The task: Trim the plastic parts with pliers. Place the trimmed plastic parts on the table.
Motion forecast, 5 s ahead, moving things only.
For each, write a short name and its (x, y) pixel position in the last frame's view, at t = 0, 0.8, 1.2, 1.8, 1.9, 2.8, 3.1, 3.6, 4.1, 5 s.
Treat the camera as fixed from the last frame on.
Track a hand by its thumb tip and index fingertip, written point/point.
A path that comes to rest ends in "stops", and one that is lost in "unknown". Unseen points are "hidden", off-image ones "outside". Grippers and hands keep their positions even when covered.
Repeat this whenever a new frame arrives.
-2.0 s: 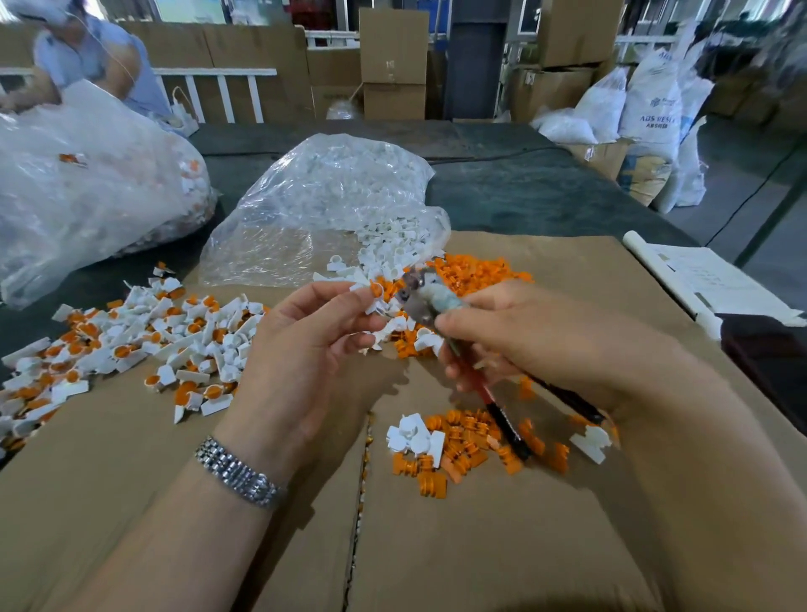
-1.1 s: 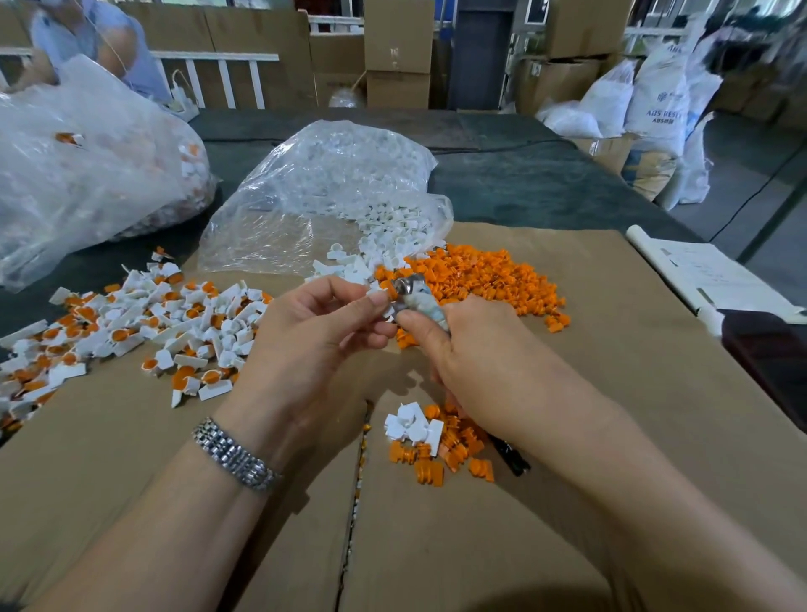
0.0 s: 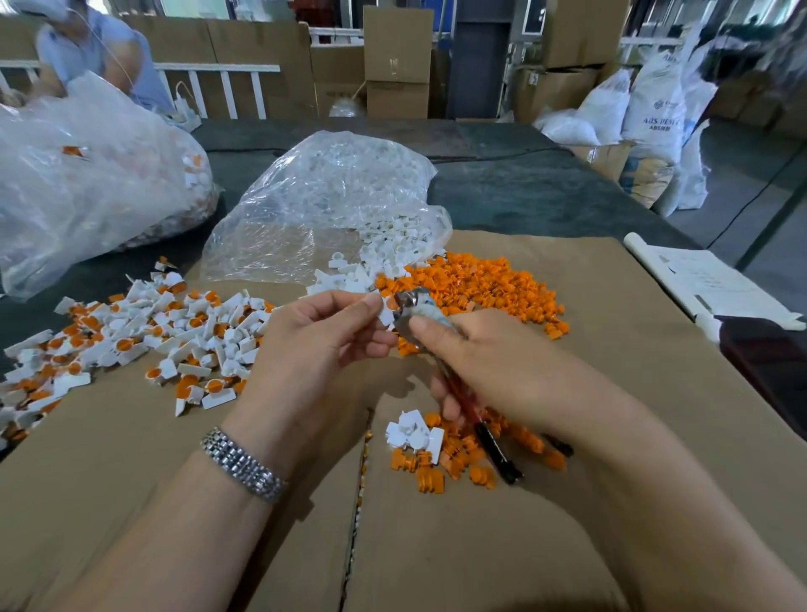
red-and-black-handled pliers: (456, 370) (568, 351) stops
white plastic clip with orange insert: (383, 307) (399, 311) (400, 316) (401, 318) (402, 322) (422, 319) (416, 307) (409, 303) (423, 316) (409, 289)
left hand: (381, 303)/(383, 310) (385, 307)/(389, 316) (392, 314)/(397, 327) (381, 313)/(391, 323) (383, 316)/(394, 327) (420, 338)/(437, 313) (412, 324)/(438, 311) (402, 316)/(428, 322) (422, 331)/(414, 343) (406, 303)/(406, 311)
right hand: (408, 315)/(431, 375) (411, 304)/(430, 314) (402, 322)/(418, 333) (410, 335)/(419, 334) (444, 327)/(444, 327) (435, 309)/(442, 343) (445, 289)/(439, 333) (437, 312)/(433, 304) (439, 314)/(453, 348) (418, 296)/(418, 297)

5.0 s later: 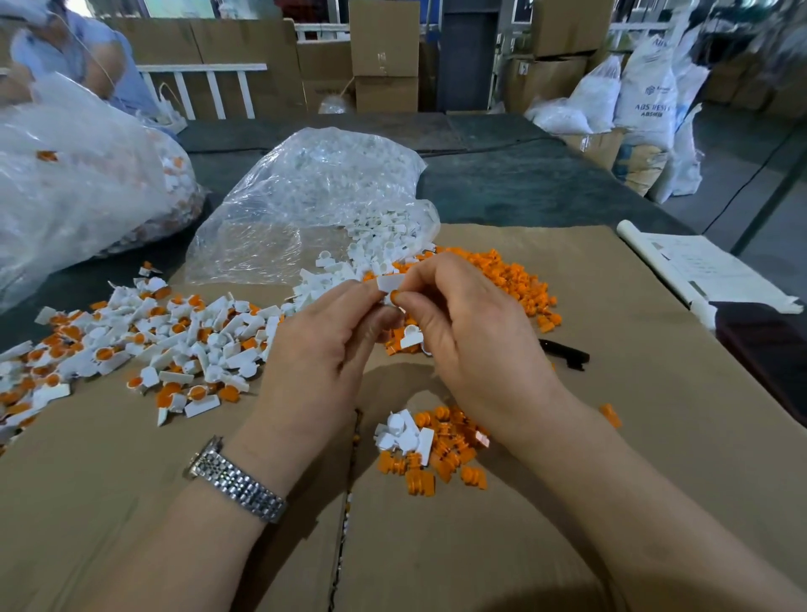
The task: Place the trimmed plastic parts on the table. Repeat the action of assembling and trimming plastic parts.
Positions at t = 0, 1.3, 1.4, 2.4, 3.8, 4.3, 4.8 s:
left hand: (388, 302)/(390, 310) (403, 307)/(392, 328) (393, 308)/(391, 309) (386, 301)/(392, 300) (270, 311)/(243, 279) (421, 365)/(429, 353) (417, 389)/(408, 359)
right hand: (400, 294)/(401, 295) (403, 302)/(411, 312) (405, 300)/(410, 316) (406, 304)/(410, 298) (482, 400)/(464, 387) (454, 382)/(457, 369) (447, 328)/(449, 326)

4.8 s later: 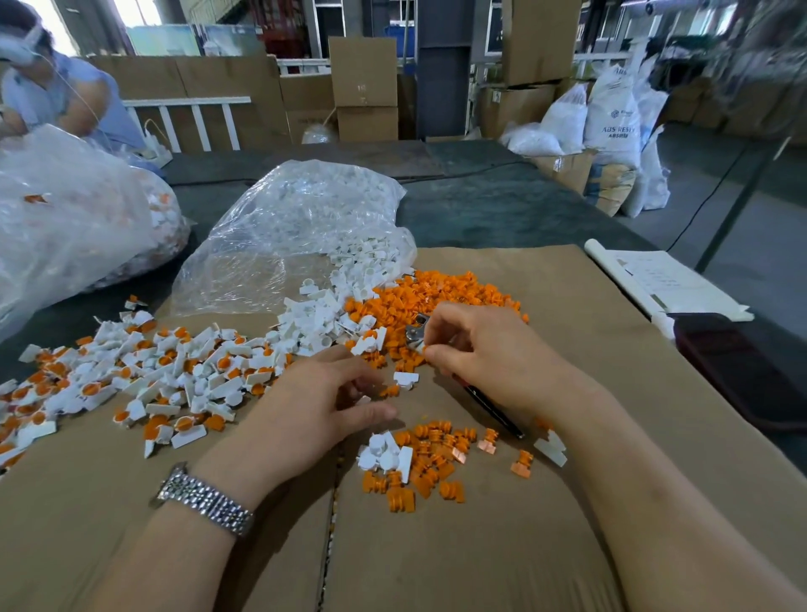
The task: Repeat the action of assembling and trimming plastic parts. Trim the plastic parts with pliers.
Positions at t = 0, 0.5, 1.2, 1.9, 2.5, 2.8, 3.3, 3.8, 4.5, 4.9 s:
red-and-black-handled pliers: (464, 381) (464, 381) (464, 381) (464, 381) (464, 381) (464, 381) (464, 381) (464, 381) (464, 381) (463, 331)
white plastic clip: hidden hidden (359, 349) (371, 341) (364, 331) (364, 332) (365, 335) (356, 327) (351, 329) (345, 325)
orange plastic insert: hidden hidden (381, 337) (381, 339) (380, 325) (376, 329) (378, 329) (369, 329) (361, 325) (353, 320)
left hand: (397, 409)/(388, 380) (382, 371)/(385, 364) (358, 348)/(378, 342) (369, 350)/(384, 327) (363, 337)/(376, 316) (361, 336)/(374, 316) (361, 339)/(374, 313) (364, 341)/(360, 338) (355, 335)/(350, 330) (347, 326)/(349, 327)
right hand: (424, 349)/(425, 348) (416, 330)/(420, 333) (390, 336)/(390, 334) (385, 337)/(390, 337) (391, 334)/(379, 311) (380, 339)/(376, 317) (389, 332)/(377, 309) (383, 331)/(374, 308) (417, 318)/(440, 296) (446, 333)/(461, 350)

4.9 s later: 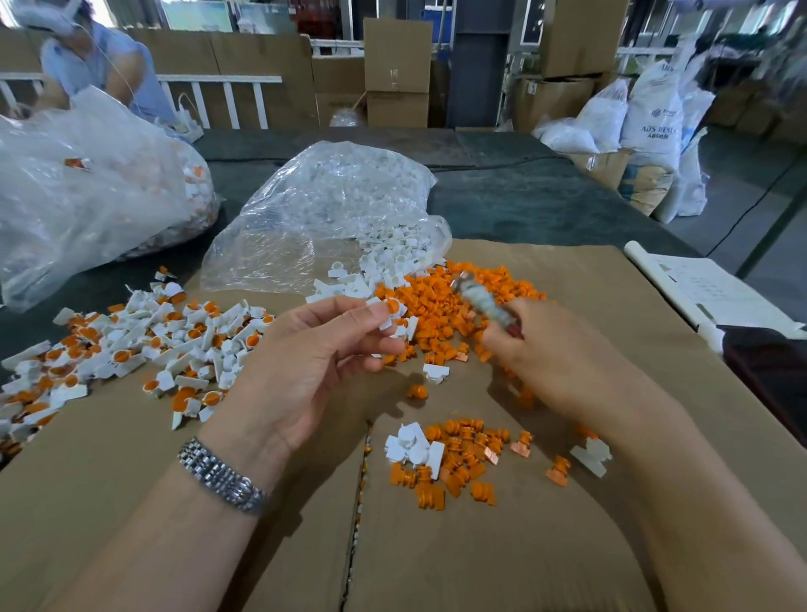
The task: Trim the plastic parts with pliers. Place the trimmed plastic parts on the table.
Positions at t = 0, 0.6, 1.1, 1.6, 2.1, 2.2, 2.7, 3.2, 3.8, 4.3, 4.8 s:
red-and-black-handled pliers: (511, 326) (446, 360) (441, 371) (494, 329) (513, 350) (588, 364) stops
white plastic clip: (435, 372) (435, 372) (435, 372) (435, 372) (435, 372) (435, 372) (413, 346) (388, 316) (394, 313) (402, 324) (412, 336)
orange plastic insert: (417, 392) (417, 392) (417, 392) (417, 392) (417, 392) (417, 392) hidden hidden (426, 323) (415, 316) (422, 326)
left hand: (386, 311)/(387, 312) (381, 309)/(373, 312) (383, 317)/(376, 322) (375, 296)/(387, 319) (288, 316)/(285, 294) (352, 326)/(359, 310) (437, 361)/(434, 358) (390, 329)/(390, 304) (397, 335)/(403, 300) (407, 342)/(410, 307) (418, 343)/(420, 318)
right hand: (482, 326)/(497, 345) (417, 358)/(431, 389) (396, 350)/(434, 392) (474, 297)/(463, 346) (468, 354)/(507, 336) (464, 357)/(502, 332) (455, 325)/(473, 301) (402, 384)/(405, 375) (432, 317)/(434, 322) (426, 314)/(424, 312) (421, 327)/(426, 331)

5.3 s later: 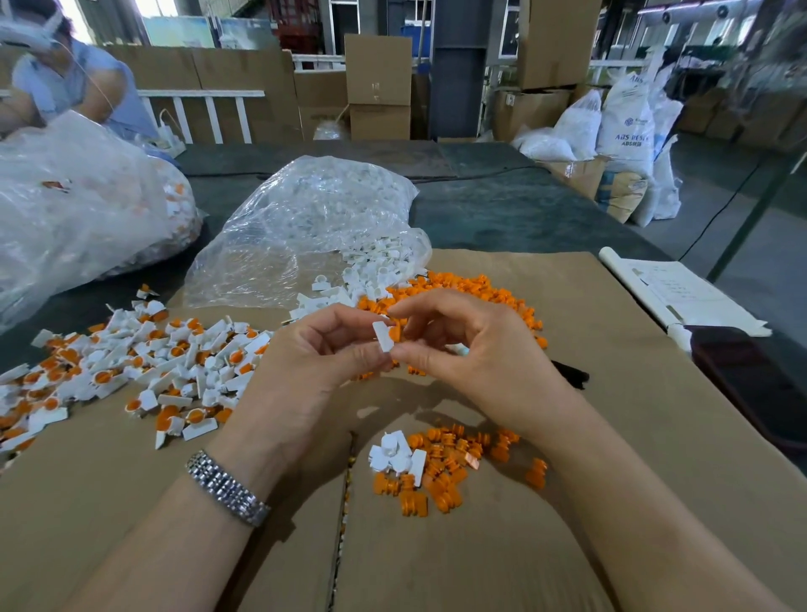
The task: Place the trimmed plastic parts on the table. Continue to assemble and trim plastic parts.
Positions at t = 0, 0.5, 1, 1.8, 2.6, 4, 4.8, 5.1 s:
red-and-black-handled pliers: (564, 372) (564, 372) (564, 372) (564, 372) (564, 372) (420, 376) (466, 330) (477, 351)
white plastic clip: (383, 336) (383, 337) (382, 328) (385, 340) (377, 333) (360, 323) (312, 310) hidden
orange plastic insert: (396, 332) (397, 332) (396, 337) (397, 343) (386, 337) (368, 322) (320, 315) hidden
left hand: (390, 348)/(390, 323) (391, 343)/(388, 321) (385, 343)/(386, 342) (389, 350)/(383, 342) (385, 344)/(381, 337) (367, 330)/(359, 325) (308, 313)/(306, 315) (270, 330)/(266, 310)
right hand: (396, 349)/(391, 316) (406, 340)/(392, 314) (397, 345)/(391, 316) (407, 339)/(400, 334) (444, 354)/(478, 325) (378, 352)/(407, 401) (436, 330)/(455, 338) (446, 361)/(476, 338)

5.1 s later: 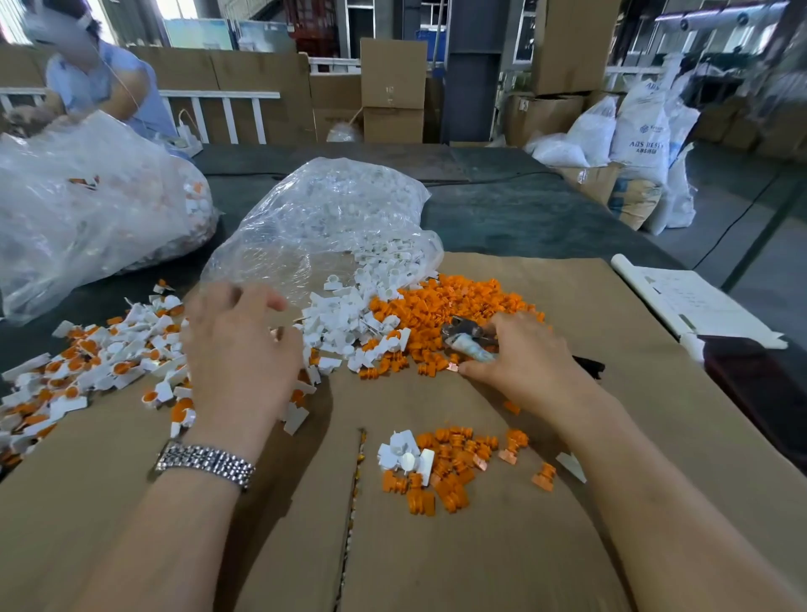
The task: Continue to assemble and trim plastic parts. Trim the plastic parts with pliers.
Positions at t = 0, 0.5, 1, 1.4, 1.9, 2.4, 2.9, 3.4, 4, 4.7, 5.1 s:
red-and-black-handled pliers: (489, 353) (569, 381) (569, 381) (569, 381) (569, 381) (569, 381) (569, 381) (569, 381) (495, 372) (458, 370) (440, 380)
white plastic clip: hidden hidden (379, 354) (394, 349) (397, 345) (389, 336) (390, 333) (390, 334) (384, 342) (370, 321) (369, 325)
orange plastic insert: hidden hidden hidden (418, 335) (407, 343) (403, 337) (403, 335) (401, 342) (391, 341) (374, 313) (378, 321)
left hand: (284, 327)/(281, 308) (380, 368)/(395, 357) (384, 352)/(389, 343) (388, 359)/(400, 340) (391, 354)/(405, 335) (385, 345)/(403, 327) (389, 328)/(403, 323) (392, 348)/(395, 343) (389, 348)/(385, 340) (368, 318)/(368, 315) (375, 332)/(367, 330)
right hand: (456, 363)/(486, 342) (442, 365)/(477, 324) (412, 361)/(420, 352) (426, 334)/(415, 324) (412, 342)/(408, 335) (410, 348)/(400, 323) (407, 346)/(404, 320) (398, 355)/(400, 331) (440, 357)/(466, 323) (425, 361)/(435, 386) (387, 354)/(422, 397)

